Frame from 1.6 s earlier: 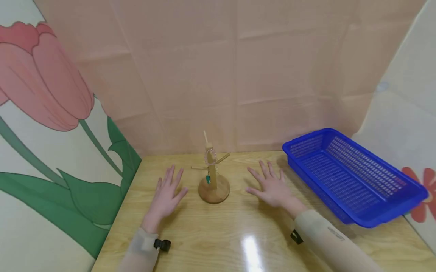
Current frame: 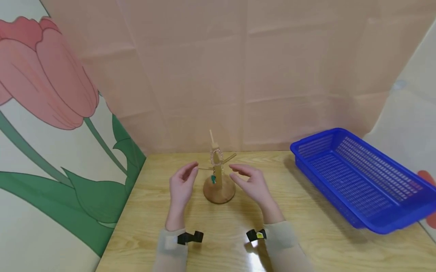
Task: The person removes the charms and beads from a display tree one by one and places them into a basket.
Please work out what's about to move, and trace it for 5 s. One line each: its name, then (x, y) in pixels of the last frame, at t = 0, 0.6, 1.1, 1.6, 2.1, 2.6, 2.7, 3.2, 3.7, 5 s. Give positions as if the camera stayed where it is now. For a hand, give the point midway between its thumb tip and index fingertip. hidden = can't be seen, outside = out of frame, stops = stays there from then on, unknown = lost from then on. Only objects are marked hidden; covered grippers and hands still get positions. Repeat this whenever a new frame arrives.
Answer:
pale bead bracelet with yellow charm: (222, 168) (222, 168) (222, 168) (222, 168) (223, 170) (223, 170) (223, 170) (224, 169) (226, 170) (235, 164)
right hand: (238, 171) (231, 171) (230, 170) (231, 170) (232, 170) (233, 169) (233, 169) (234, 168) (236, 168) (245, 163)

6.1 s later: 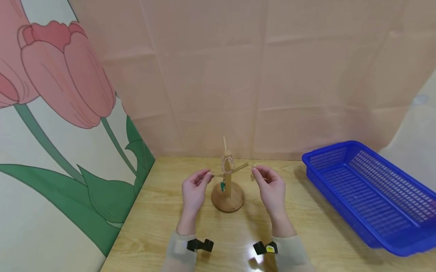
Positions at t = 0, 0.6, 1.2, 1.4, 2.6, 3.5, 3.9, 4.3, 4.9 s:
pale bead bracelet with yellow charm: (253, 172) (255, 172) (261, 172) (262, 172) (299, 150) (329, 153) (338, 156) (342, 159) (348, 161)
right hand: (262, 169) (266, 169) (273, 168) (272, 169) (307, 146) (342, 147) (352, 153) (355, 155) (362, 157)

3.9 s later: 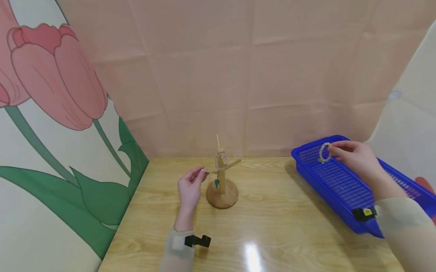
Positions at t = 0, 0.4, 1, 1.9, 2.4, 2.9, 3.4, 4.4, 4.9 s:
pale bead bracelet with yellow charm: (325, 152) (328, 155) (334, 156) (337, 165) (337, 166) (337, 168) (335, 169) (333, 172) (332, 177)
right hand: (337, 148) (340, 150) (347, 152) (347, 160) (347, 162) (347, 162) (345, 165) (343, 167) (343, 170)

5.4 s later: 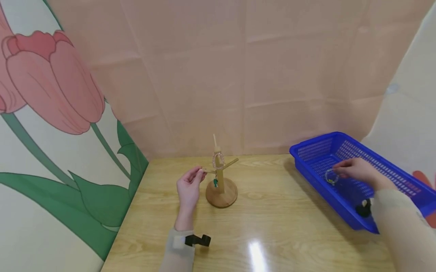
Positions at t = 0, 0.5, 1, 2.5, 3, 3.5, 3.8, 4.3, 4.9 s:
right hand: (343, 169) (346, 170) (349, 167) (332, 146) (309, 153) (276, 159) (263, 163) (252, 165) (243, 162)

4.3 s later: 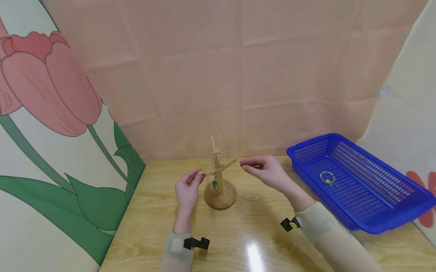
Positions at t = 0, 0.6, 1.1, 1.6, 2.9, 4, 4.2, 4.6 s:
right hand: (250, 166) (241, 163) (238, 162) (236, 161) (229, 159) stops

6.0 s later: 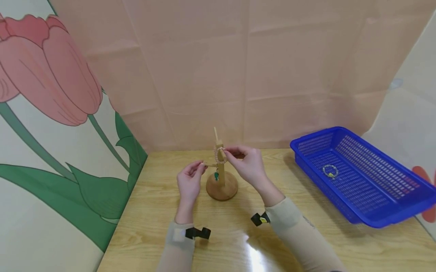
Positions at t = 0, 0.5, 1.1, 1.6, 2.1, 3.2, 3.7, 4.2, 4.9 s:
pink bead bracelet: (221, 155) (222, 155) (223, 158) (225, 160) (225, 161) (228, 166) (234, 163) (245, 167) (255, 163)
right hand: (233, 152) (233, 151) (235, 152) (237, 155) (237, 157) (241, 159) (247, 158) (256, 164) (266, 159)

